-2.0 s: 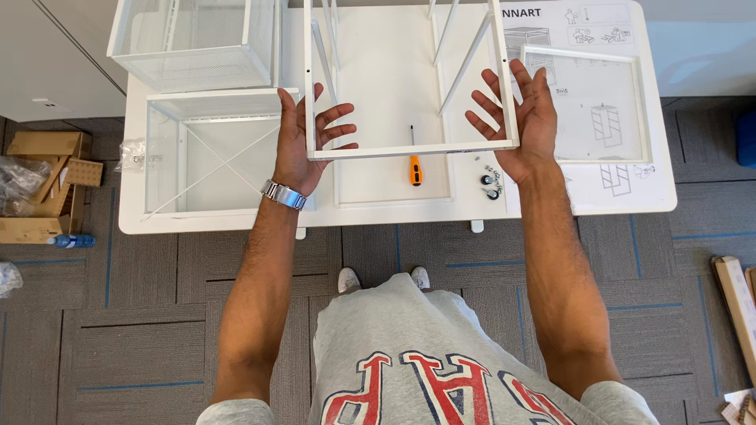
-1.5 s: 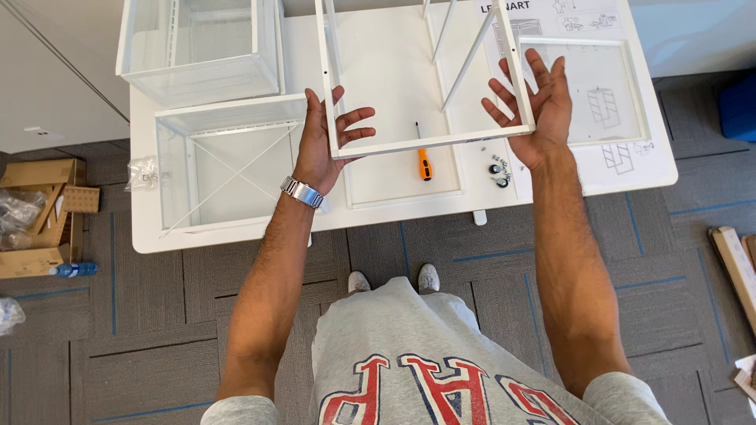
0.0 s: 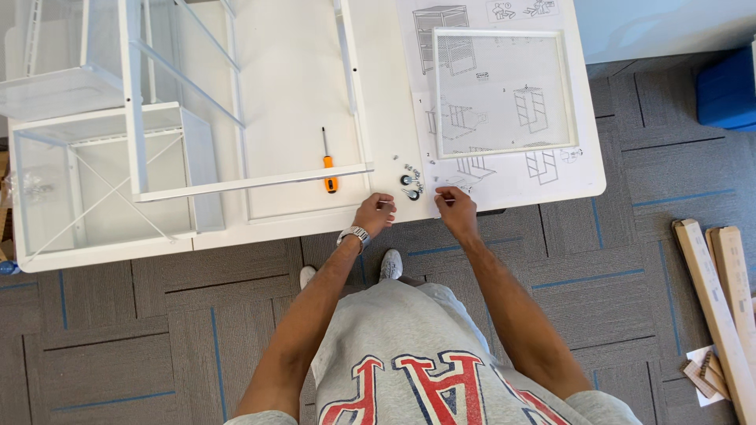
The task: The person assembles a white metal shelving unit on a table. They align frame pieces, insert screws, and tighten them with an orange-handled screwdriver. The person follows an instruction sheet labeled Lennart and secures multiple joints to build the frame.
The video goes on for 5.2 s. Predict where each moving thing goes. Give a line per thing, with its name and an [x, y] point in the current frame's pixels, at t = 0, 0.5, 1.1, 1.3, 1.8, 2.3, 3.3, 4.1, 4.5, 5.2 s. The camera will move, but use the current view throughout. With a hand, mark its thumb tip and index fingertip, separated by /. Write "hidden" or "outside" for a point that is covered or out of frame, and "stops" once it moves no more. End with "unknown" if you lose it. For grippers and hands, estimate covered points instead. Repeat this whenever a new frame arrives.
white metal shelving frame: [248, 83] [248, 83] [248, 83] [248, 83] [248, 83] [248, 83] [248, 83] [248, 83] [242, 69] [236, 56]
small silver screw: hidden hidden hidden hidden hidden hidden [383, 173] [359, 184] [366, 178] [366, 171]
left hand: [393, 205]/[393, 200] [409, 210]/[413, 189] [395, 216]/[395, 201] [389, 213]/[389, 206] [388, 206]/[386, 198] [331, 182]/[330, 191] [287, 209]/[286, 213] [276, 178]/[263, 157] [288, 171]/[284, 160] [292, 172]/[287, 160]
right hand: [435, 197]/[436, 189] [422, 191]/[419, 182] [427, 182]/[429, 181] [419, 187]/[420, 181] [398, 200]/[398, 195] [404, 203]/[403, 195] [381, 184]/[388, 170] [363, 186]/[365, 175] [367, 182]/[368, 172] [363, 172]/[378, 160]

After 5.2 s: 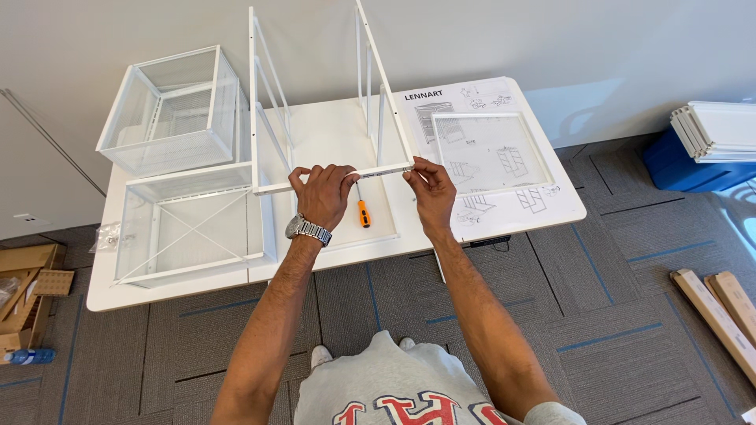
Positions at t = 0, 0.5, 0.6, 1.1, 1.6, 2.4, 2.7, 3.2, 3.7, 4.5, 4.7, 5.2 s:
orange-handled screwdriver: [363, 208] [363, 208] [363, 208] [363, 208] [363, 208] [363, 208] [363, 208] [363, 208] [361, 206] [371, 221] [409, 231] [425, 220]
right hand: [405, 172]/[415, 163] [406, 172]/[411, 156] [405, 172]/[411, 156] [404, 172]/[411, 157] [406, 172]/[410, 168] [405, 170]/[410, 167] [405, 170]/[410, 165] [383, 220]/[384, 213] [363, 224]/[370, 213] [365, 242]/[378, 215] [400, 250]/[407, 232] [420, 233]/[424, 225]

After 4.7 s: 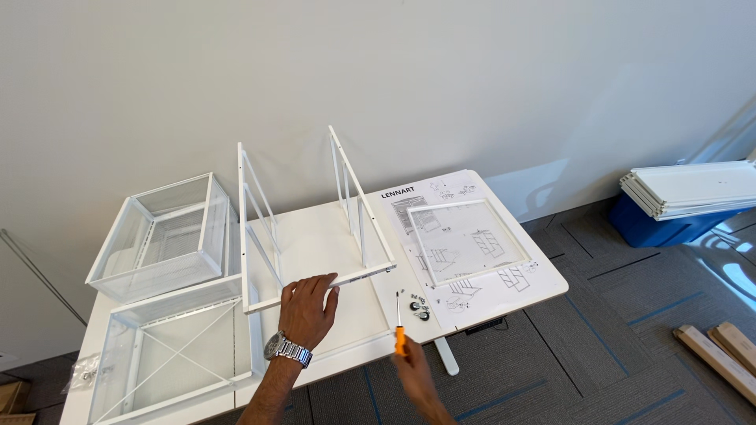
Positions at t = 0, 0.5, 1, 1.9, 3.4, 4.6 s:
orange-handled screwdriver: [399, 331] [413, 324] [409, 317] [407, 317] [401, 309] [400, 312]
right hand: [392, 353]/[397, 331] [409, 334]/[413, 326] [405, 325]/[411, 320] [408, 328]/[412, 318] [417, 322]/[409, 314] [409, 316]/[406, 314]

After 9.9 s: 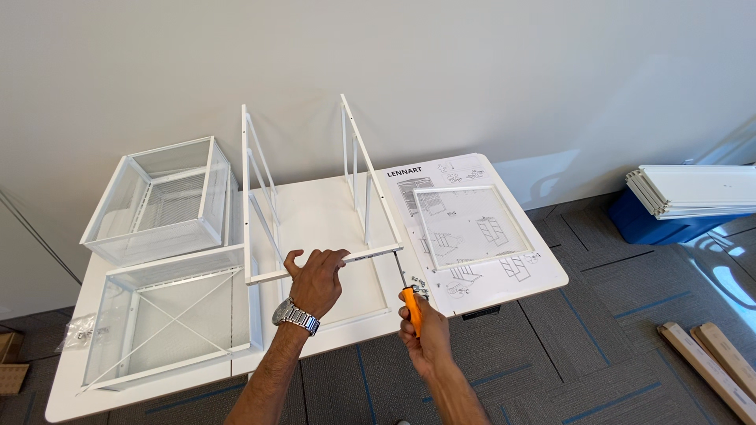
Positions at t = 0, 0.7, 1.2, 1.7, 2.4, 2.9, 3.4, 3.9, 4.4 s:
orange-handled screwdriver: [409, 295] [409, 293] [410, 295] [424, 316] [459, 315] [459, 314] [466, 317] [481, 309] [475, 310]
left hand: [329, 270]/[348, 257] [328, 271]/[348, 258] [328, 271]/[348, 258] [335, 267]/[348, 254] [332, 264]/[329, 243] [372, 325]/[372, 321] [398, 295]/[397, 291] [404, 286]/[401, 277] [402, 288]/[401, 285]
right hand: [418, 296]/[401, 295] [406, 297]/[408, 292] [414, 293]/[406, 292] [422, 319]/[422, 312] [461, 317]/[460, 316] [461, 316]/[458, 315] [469, 318]/[467, 318] [481, 315]/[479, 310] [477, 315]/[475, 310]

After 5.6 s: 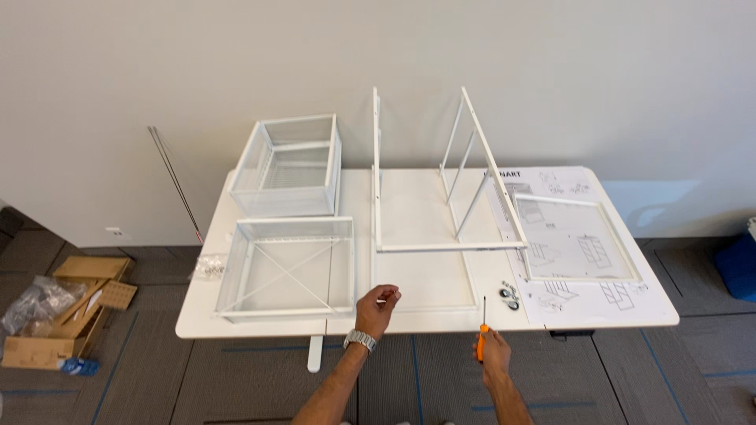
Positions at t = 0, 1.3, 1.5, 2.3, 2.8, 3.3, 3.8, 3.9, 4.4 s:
orange-handled screwdriver: [483, 331] [467, 344] [467, 347] [457, 349] [425, 309] [477, 350] [501, 351] stops
small silver screw: [398, 292] [385, 251] [386, 255] [383, 248] [387, 250] [390, 249] stops
left hand: [398, 293]/[397, 289] [389, 253]/[387, 249] [390, 253]/[388, 249] [389, 252]/[387, 237] [389, 253]/[387, 247] stops
right hand: [484, 333]/[479, 328] [468, 346]/[466, 338] [469, 350]/[466, 342] [458, 354]/[456, 344] [426, 322]/[429, 304] [476, 356]/[478, 346] [500, 358]/[506, 348] stops

